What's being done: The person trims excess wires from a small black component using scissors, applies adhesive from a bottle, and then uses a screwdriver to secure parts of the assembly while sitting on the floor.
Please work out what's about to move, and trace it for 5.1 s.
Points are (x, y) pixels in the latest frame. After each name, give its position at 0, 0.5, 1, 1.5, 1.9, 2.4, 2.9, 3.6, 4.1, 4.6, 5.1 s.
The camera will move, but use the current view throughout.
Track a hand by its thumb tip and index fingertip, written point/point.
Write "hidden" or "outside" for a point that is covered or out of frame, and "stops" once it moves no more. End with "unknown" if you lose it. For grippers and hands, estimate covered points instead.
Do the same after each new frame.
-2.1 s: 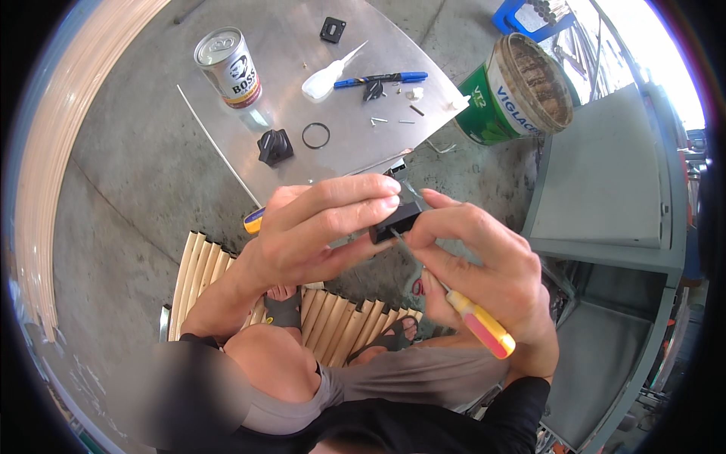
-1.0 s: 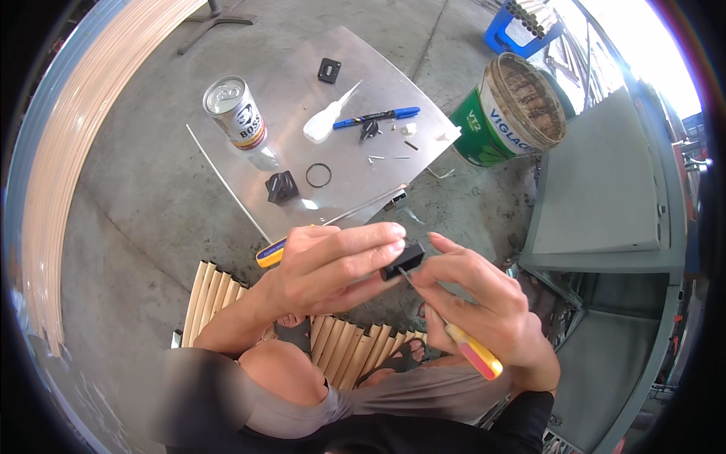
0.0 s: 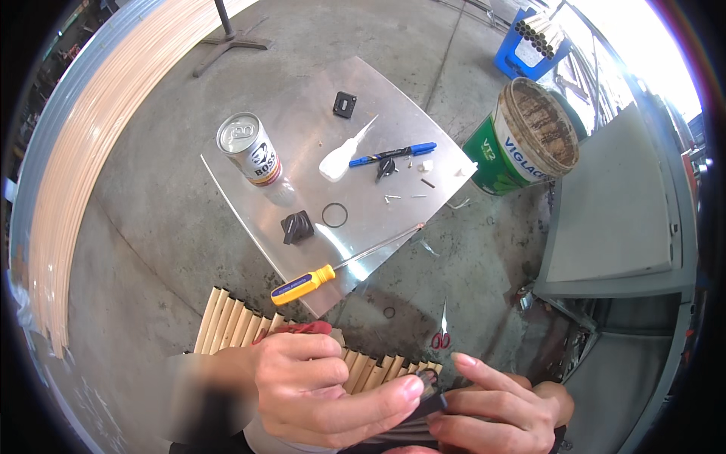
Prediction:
black square plastic switch housing: (428, 403) (399, 318) (395, 311) (398, 311) (400, 312) (402, 312) (400, 311) (400, 318) (400, 305) (397, 310) (398, 312)
small yellow and red screwdriver: (456, 392) (454, 396) (447, 390) (454, 384) (462, 379) (450, 392) (452, 387) (457, 390) (449, 383) (458, 379) (461, 374)
left hand: (374, 385)/(394, 390) (384, 323)/(392, 311) (383, 320)/(391, 304) (382, 317)/(391, 301) (385, 315)/(390, 302) (389, 317)/(391, 301) (388, 315)/(390, 299) (385, 317)/(387, 306) (386, 315)/(385, 298) stops
right hand: (434, 442)/(445, 425) (429, 362)/(433, 354) (423, 368)/(429, 350) (428, 354)/(429, 345) (438, 356)/(421, 337) (429, 358)/(425, 345) (430, 355)/(424, 342) (430, 356)/(427, 350) (421, 347)/(415, 333) (428, 341)/(413, 336) (428, 344)/(414, 333)

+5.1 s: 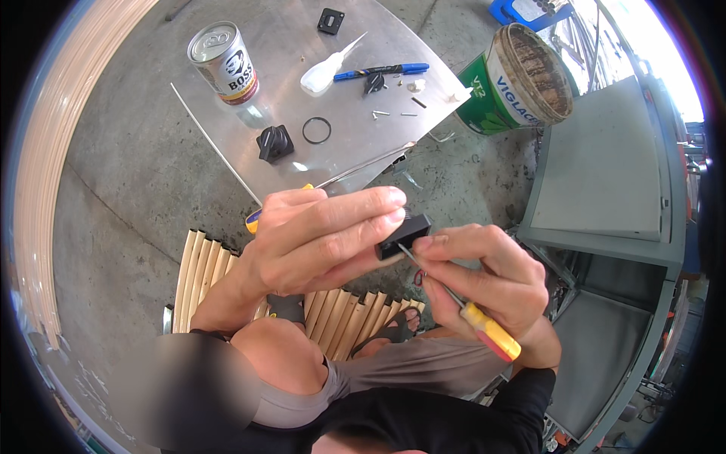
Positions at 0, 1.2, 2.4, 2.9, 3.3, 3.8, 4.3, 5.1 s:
black square plastic switch housing: (404, 235) (404, 236) (395, 221) stops
right hand: (434, 277)/(422, 261) (433, 271)/(427, 258) (438, 270)/(437, 255) (434, 261)/(433, 241) (437, 259)/(434, 239) (434, 262)/(432, 240) (424, 265)/(427, 246) (433, 267)/(436, 250)

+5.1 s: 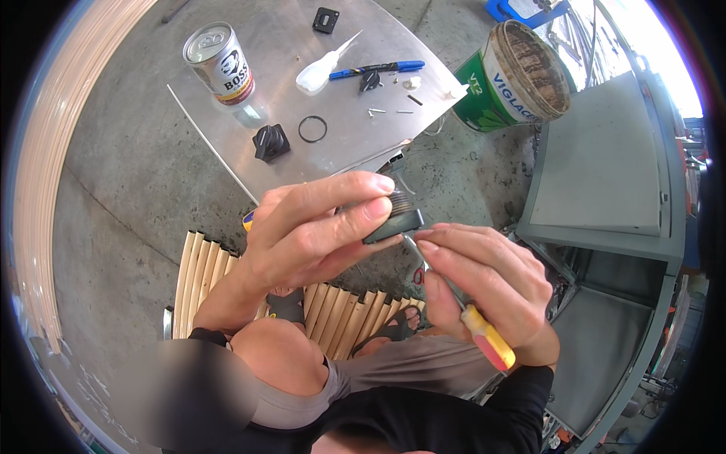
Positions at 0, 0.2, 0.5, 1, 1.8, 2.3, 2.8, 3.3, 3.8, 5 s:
black square plastic switch housing: (395, 219) (395, 219) (388, 207) (391, 209) (394, 209) (391, 209) (389, 208) (344, 180) (266, 172) (332, 187)
small yellow and red screwdriver: (472, 318) (473, 312) (480, 306) (470, 305) (472, 295) (469, 296) (495, 294) (521, 291) (466, 236) (441, 219)
left hand: (386, 234)/(387, 205) (389, 233)/(389, 202) (384, 223)/(377, 186) (379, 223)/(383, 189) (396, 229)/(383, 195) (398, 229)/(378, 199) (396, 228)/(376, 196) (351, 210)/(336, 159) (277, 204)/(258, 154) (336, 220)/(331, 157)
right hand: (430, 264)/(433, 246) (430, 261)/(433, 240) (439, 260)/(441, 236) (428, 261)/(430, 237) (427, 249)/(428, 227) (427, 250)/(428, 229) unknown

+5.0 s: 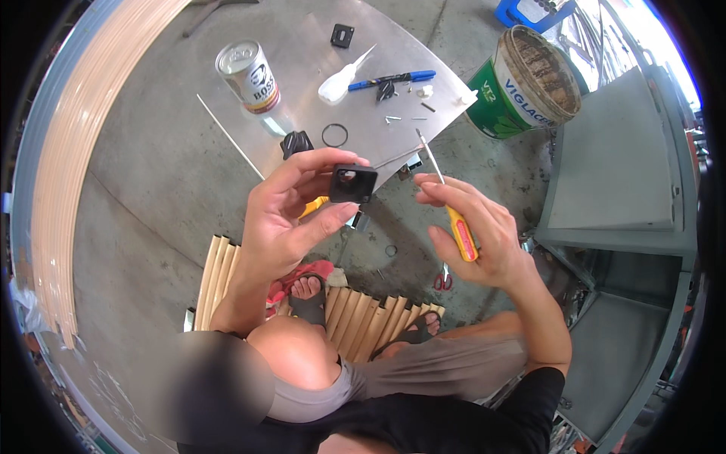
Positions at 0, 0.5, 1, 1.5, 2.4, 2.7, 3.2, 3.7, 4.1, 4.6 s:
black square plastic switch housing: (353, 184) (425, 214) (421, 219) (420, 224) (415, 222) (416, 220) (418, 221) (415, 224) stops
left hand: (356, 214)/(352, 158) (416, 241)/(422, 186) (410, 244)/(424, 194) unknown
right hand: (435, 228)/(430, 188) (432, 230)/(437, 188) (431, 229)/(438, 200) (438, 234)/(439, 207) (437, 235)/(433, 201) (429, 233)/(435, 196) (426, 236)/(436, 190) (425, 238)/(430, 189) stops

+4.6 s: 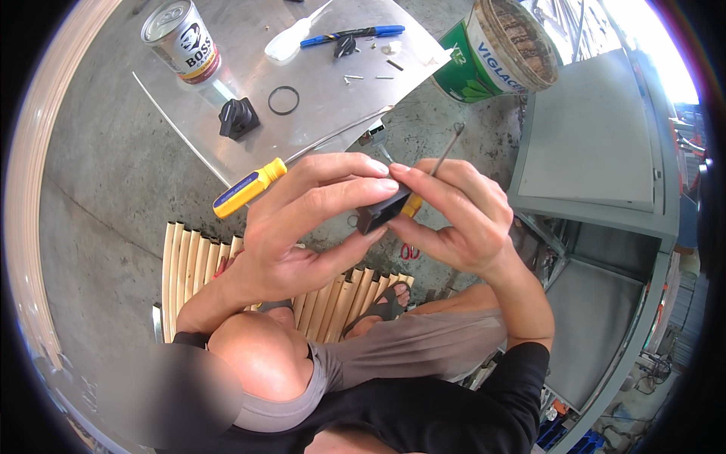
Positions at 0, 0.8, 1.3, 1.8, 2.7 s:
left hand: (376, 223)/(390, 182) (373, 224)/(392, 189) (377, 233)/(386, 172) (374, 231)/(388, 174) (365, 232)/(378, 172)

